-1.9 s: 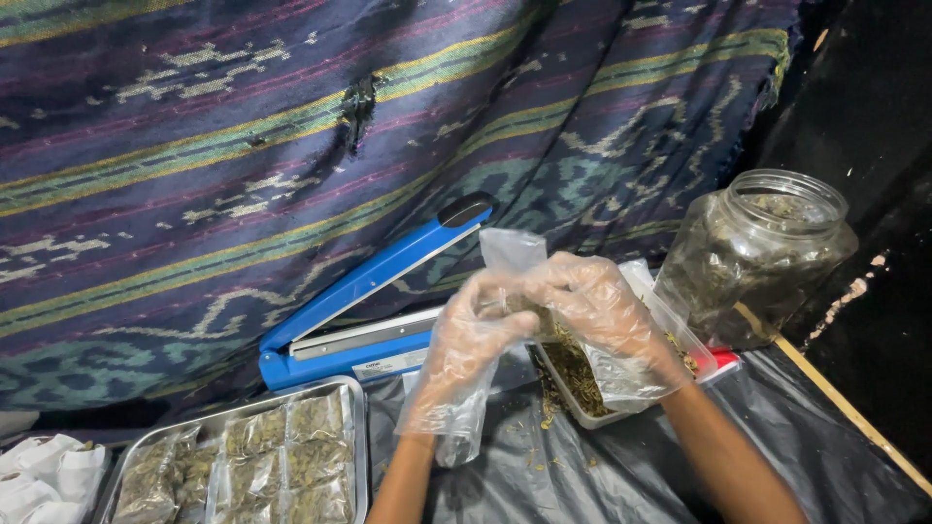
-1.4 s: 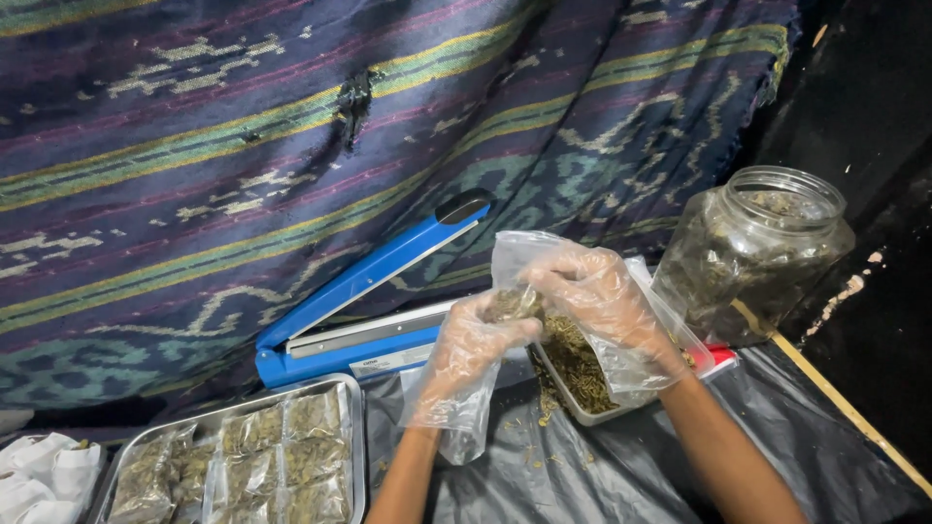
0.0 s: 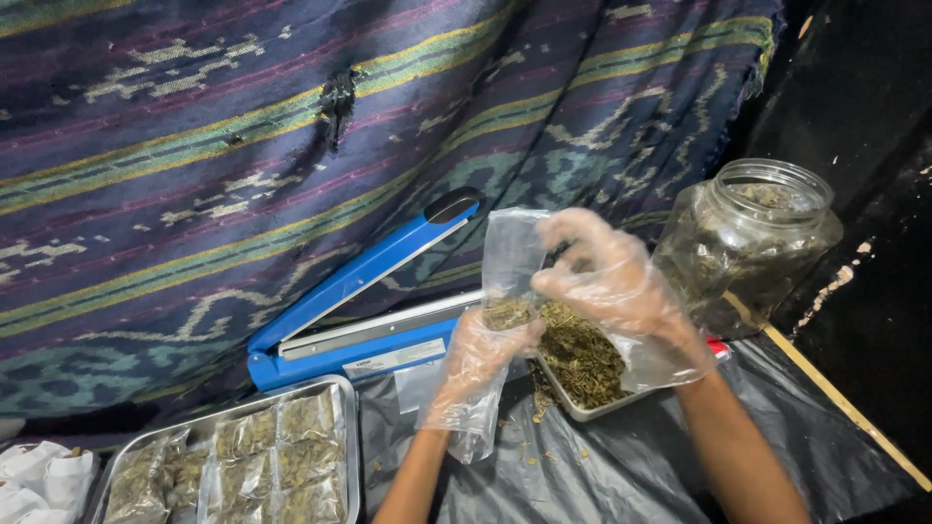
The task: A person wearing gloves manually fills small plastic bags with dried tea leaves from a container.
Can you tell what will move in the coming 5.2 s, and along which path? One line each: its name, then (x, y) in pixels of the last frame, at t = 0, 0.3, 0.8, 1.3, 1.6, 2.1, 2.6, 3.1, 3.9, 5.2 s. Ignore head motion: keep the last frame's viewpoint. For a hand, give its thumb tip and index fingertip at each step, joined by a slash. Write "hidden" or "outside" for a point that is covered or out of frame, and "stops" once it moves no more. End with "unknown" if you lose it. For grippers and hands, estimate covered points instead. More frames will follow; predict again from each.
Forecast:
small clear plastic bag with tea leaves: (513, 271) (531, 293) (535, 304) (544, 316) (552, 333) (551, 333) (553, 339) (553, 344) (548, 323) (563, 318)
left hand: (558, 326)/(544, 320) (549, 336)/(530, 327) (549, 349)/(529, 335) (543, 350)/(529, 343) (538, 365)/(531, 356) (539, 370)/(531, 355) (537, 375)/(531, 357) (524, 380)/(519, 364) (527, 370)/(521, 356) (575, 371)/(566, 322)
right hand: (545, 275)/(539, 238) (560, 262)/(562, 244) (572, 288)/(569, 276) (594, 270)/(576, 269) (592, 310)/(557, 294) (589, 302)/(567, 300) (589, 296)/(581, 309) (585, 301)/(554, 300) (594, 281)/(606, 290) (546, 277)/(558, 248)

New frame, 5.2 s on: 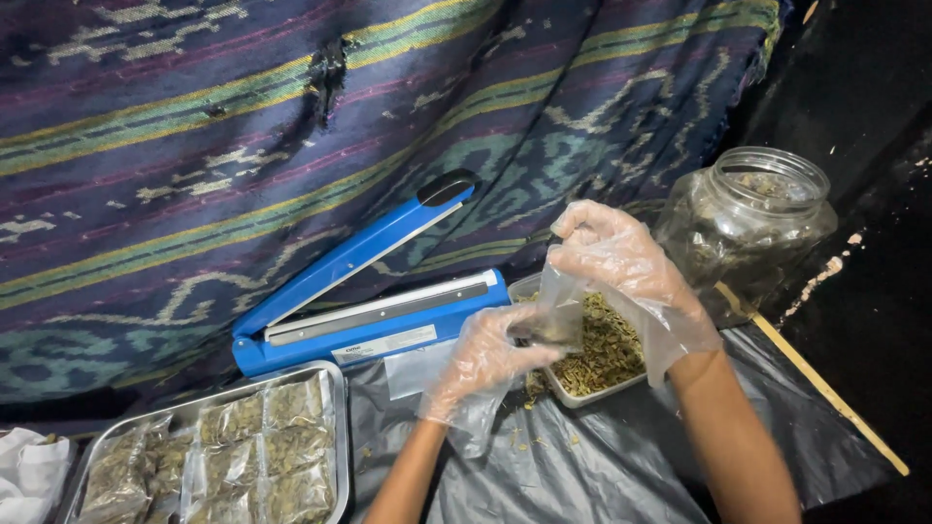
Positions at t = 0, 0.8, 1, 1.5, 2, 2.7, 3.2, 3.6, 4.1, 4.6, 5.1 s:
small clear plastic bag with tea leaves: (559, 306) (553, 287) (542, 288) (531, 287) (531, 295) (531, 313) (528, 305) (554, 342) (524, 366) (516, 361) (524, 347)
left hand: (570, 359)/(561, 310) (543, 352)/(535, 314) (546, 352)/(540, 318) (538, 351)/(529, 323) (546, 355)/(545, 336) (542, 388)/(543, 375) (539, 374)/(538, 352) (523, 350)/(515, 267) (520, 344)/(501, 333) (496, 325)/(493, 335) (515, 365)/(505, 265)
right hand: (544, 263)/(556, 234) (604, 229)/(610, 193) (600, 283)/(577, 267) (580, 274)/(569, 265) (595, 279)/(576, 268) (582, 297)/(583, 299) (573, 295)/(565, 288) (557, 305)/(552, 305) (537, 335)/(534, 341) (548, 321)/(529, 324) (557, 304)/(536, 302)

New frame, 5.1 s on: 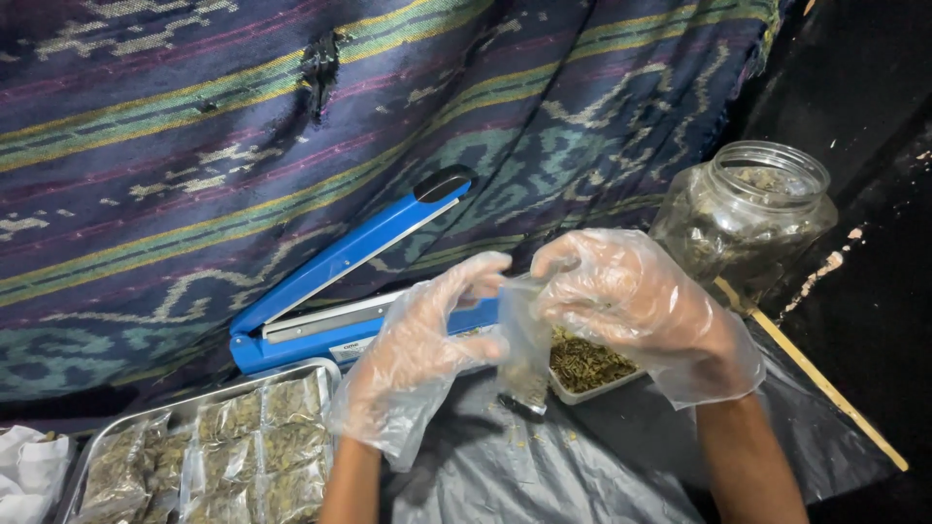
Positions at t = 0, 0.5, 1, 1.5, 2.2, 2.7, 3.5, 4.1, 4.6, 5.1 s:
small clear plastic bag with tea leaves: (524, 344) (547, 330) (524, 297) (498, 337) (511, 344) (525, 352) stops
left hand: (515, 362)/(505, 261) (546, 394)/(552, 382) (534, 354)/(533, 341) (511, 382)/(488, 352) (519, 389)/(489, 361) (529, 400)/(520, 370) (530, 403)/(527, 377) (531, 403)/(525, 376) stops
right hand: (557, 300)/(536, 298) (569, 289)/(559, 277) (596, 243)/(575, 230) (623, 265)/(624, 268) (605, 260)/(604, 277) (559, 260)/(560, 268) (545, 298)/(552, 312) (553, 287)/(548, 295) (585, 286)/(603, 299) (613, 282)/(635, 280)

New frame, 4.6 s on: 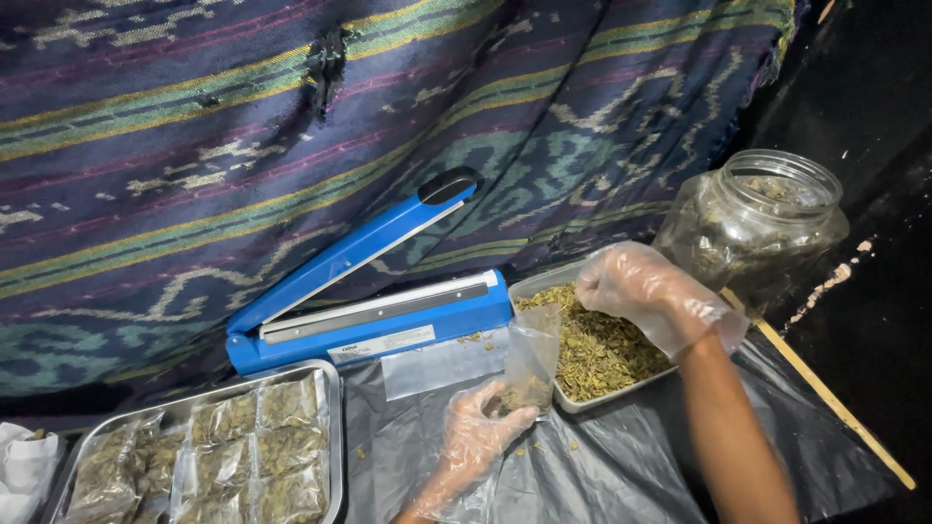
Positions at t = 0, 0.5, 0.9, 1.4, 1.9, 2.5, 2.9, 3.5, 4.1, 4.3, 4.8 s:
small clear plastic bag with tea leaves: (530, 360) (529, 362) (532, 362) (532, 364) (523, 361) (527, 358) (524, 361) (517, 359) (507, 354) (504, 356) (495, 344)
left hand: (532, 409)/(522, 380) (531, 409)/(524, 378) (533, 410)/(522, 379) (532, 410)/(522, 380) (529, 404)/(517, 379) (526, 401)/(512, 375) (507, 396)/(506, 377) (493, 389)/(492, 370) (477, 376)/(474, 358) (468, 378)/(470, 357) (480, 372)/(475, 356)
right hand: (591, 294)/(609, 308) (617, 289)/(640, 288) (592, 290)/(598, 306) (551, 309)/(545, 309) (547, 336)/(531, 319) (557, 316)/(551, 321) (551, 336)/(542, 320) (551, 364)/(520, 353) (570, 410)/(527, 346) (575, 416)/(533, 354) (582, 335)/(565, 309)

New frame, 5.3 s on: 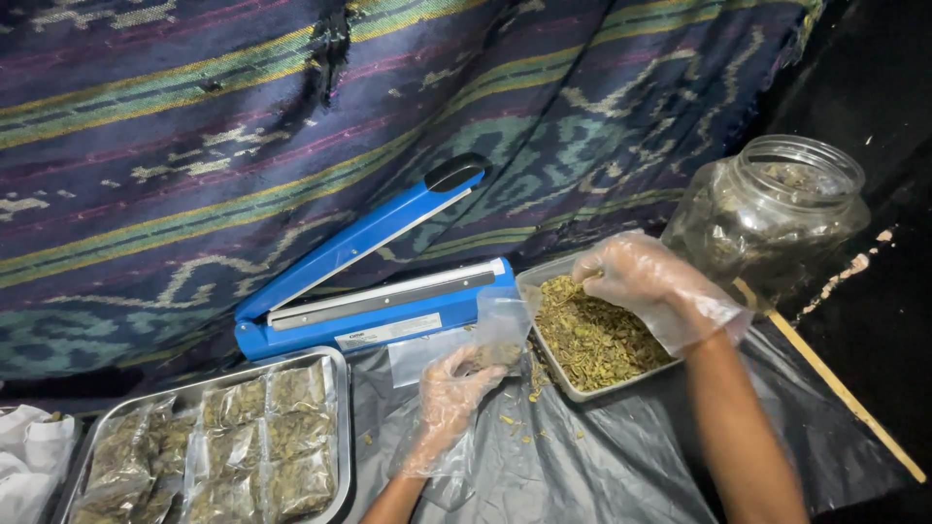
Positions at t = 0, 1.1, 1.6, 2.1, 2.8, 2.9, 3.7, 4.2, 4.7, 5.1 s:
small clear plastic bag with tea leaves: (501, 329) (522, 323) (523, 323) (520, 324) (514, 335) stops
left hand: (504, 371)/(481, 343) (511, 376)/(493, 350) (513, 375)/(497, 349) (511, 377)/(495, 350) (513, 376)/(487, 350) (513, 375)/(489, 350) (509, 375)/(496, 352) (507, 374)/(499, 354) (508, 374)/(483, 349) (508, 376)/(484, 348)
right hand: (587, 280)/(576, 281) (567, 274)/(563, 266) (544, 286)/(544, 283) (557, 275)/(548, 272) (580, 294)/(591, 308) (575, 293)/(588, 308) (571, 285)/(566, 281) (537, 295)/(523, 287) (578, 261)/(566, 269) (599, 270)/(606, 272)

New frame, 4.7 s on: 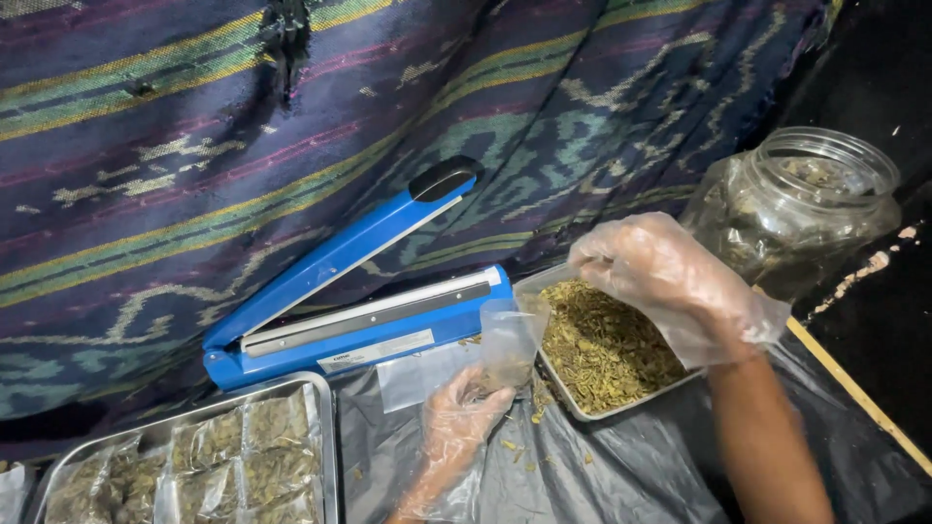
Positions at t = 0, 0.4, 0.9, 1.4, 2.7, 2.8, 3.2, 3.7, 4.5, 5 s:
small clear plastic bag with tea leaves: (508, 345) (514, 345) (515, 345) (519, 348) (520, 343) (520, 345) (520, 342) (524, 340) stops
left hand: (510, 391)/(482, 362) (511, 392)/(483, 361) (509, 394)/(484, 363) (510, 393)/(487, 363) (511, 393)/(498, 366) stops
right hand: (587, 273)/(574, 281) (604, 273)/(612, 276) (607, 266)/(622, 281) (593, 271)/(604, 282) (579, 284)/(557, 274) (600, 276)/(574, 267) (607, 293)/(611, 296) (604, 292)/(606, 291) (575, 292)/(594, 304) (581, 284)/(598, 294)

